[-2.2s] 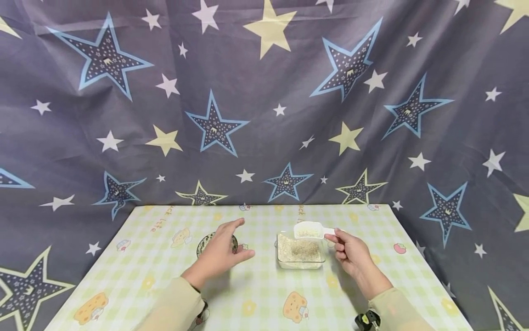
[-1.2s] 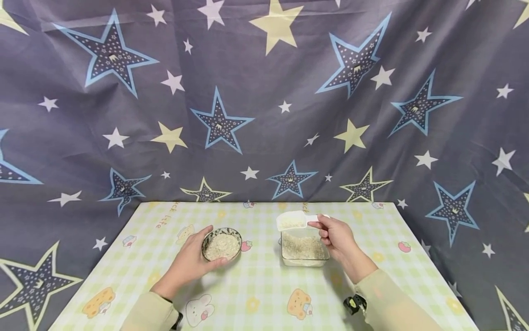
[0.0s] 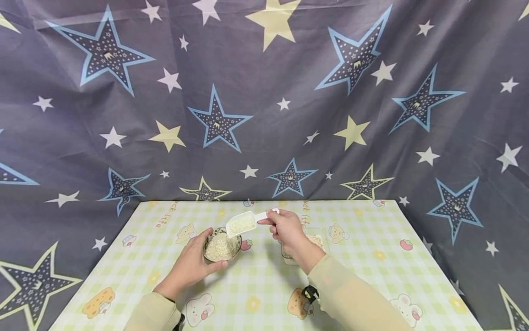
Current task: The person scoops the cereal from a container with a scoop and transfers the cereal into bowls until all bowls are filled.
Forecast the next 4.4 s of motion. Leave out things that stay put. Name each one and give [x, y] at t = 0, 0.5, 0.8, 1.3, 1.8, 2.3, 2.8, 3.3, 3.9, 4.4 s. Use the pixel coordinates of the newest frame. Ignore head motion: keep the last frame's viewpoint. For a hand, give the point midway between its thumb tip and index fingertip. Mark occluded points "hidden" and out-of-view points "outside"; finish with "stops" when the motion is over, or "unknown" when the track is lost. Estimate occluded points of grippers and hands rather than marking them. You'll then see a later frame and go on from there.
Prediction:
white plastic scoop: [248, 222] [243, 226] [239, 229] [235, 233] [233, 230] [233, 229] [237, 228] [282, 215] [327, 231] [317, 237]
left hand: [213, 243] [212, 242] [212, 242] [212, 243] [212, 242] [212, 243] [212, 242] [212, 243] [264, 242] [283, 238]
right hand: [259, 212] [252, 213] [247, 217] [239, 220] [234, 220] [235, 222] [238, 219] [291, 206] [330, 219] [314, 230]

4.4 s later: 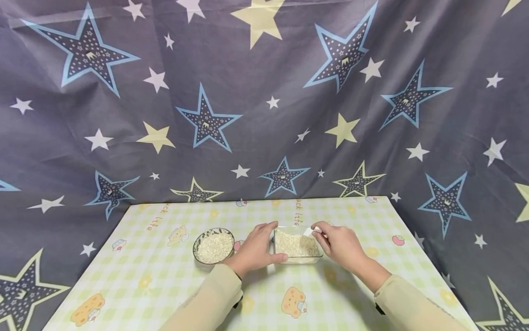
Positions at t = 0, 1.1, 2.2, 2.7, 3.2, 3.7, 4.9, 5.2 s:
white plastic scoop: [309, 235] [306, 241] [311, 230] [306, 223] [281, 221] [246, 224] [221, 223] [222, 224]
left hand: [275, 237] [275, 238] [272, 237] [223, 234] [205, 241] stops
right hand: [306, 229] [312, 232] [325, 228] [320, 220] [294, 215] [258, 216] [222, 219] [224, 221]

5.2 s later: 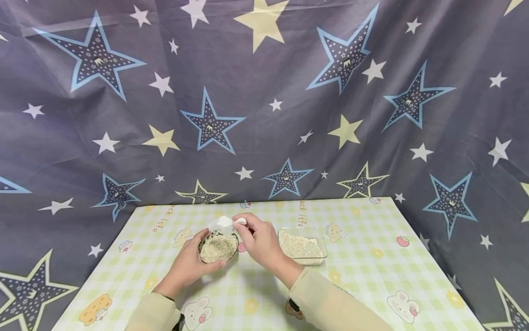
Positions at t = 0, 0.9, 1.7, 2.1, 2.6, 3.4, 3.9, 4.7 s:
white plastic scoop: [226, 224] [313, 221] [311, 233] [307, 233] [305, 237] [307, 240] [315, 229] [313, 224]
left hand: [211, 243] [221, 236] [271, 240] [275, 237] unknown
right hand: [228, 221] [319, 210] [316, 221] [311, 221] [310, 225] [316, 231] [327, 226] [326, 221]

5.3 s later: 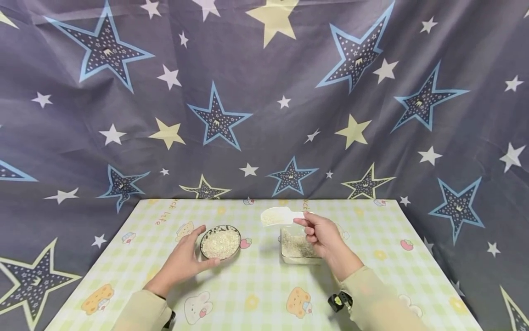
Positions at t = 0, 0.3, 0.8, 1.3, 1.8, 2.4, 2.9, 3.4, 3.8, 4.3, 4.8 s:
white plastic scoop: [283, 217] [260, 222] [242, 230] [238, 233] [240, 230] [237, 224] [237, 220] [300, 215] [330, 232] [315, 242] [314, 244]
left hand: [207, 240] [209, 241] [210, 240] [210, 240] [211, 240] [211, 240] [211, 240] [211, 240] [234, 237] [272, 250] [278, 253]
right hand: [295, 212] [272, 215] [252, 219] [247, 220] [245, 217] [237, 220] [241, 221] [311, 209] [339, 224] [322, 230] [321, 235]

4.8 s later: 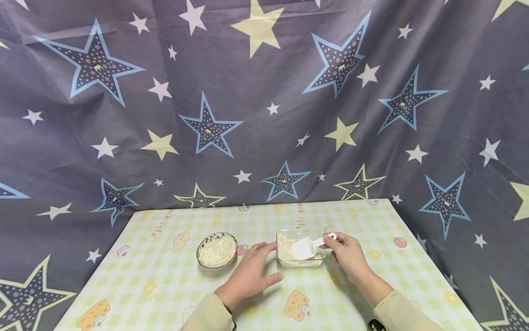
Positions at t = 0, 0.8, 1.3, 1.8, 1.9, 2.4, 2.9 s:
white plastic scoop: [309, 246] [306, 246] [313, 236] [292, 224] [280, 223] [233, 230] [223, 231]
left hand: [273, 257] [273, 259] [272, 258] [237, 243] [222, 241] [205, 249] [205, 249]
right hand: [316, 237] [315, 238] [326, 234] [305, 221] [293, 220] [241, 220] [227, 230]

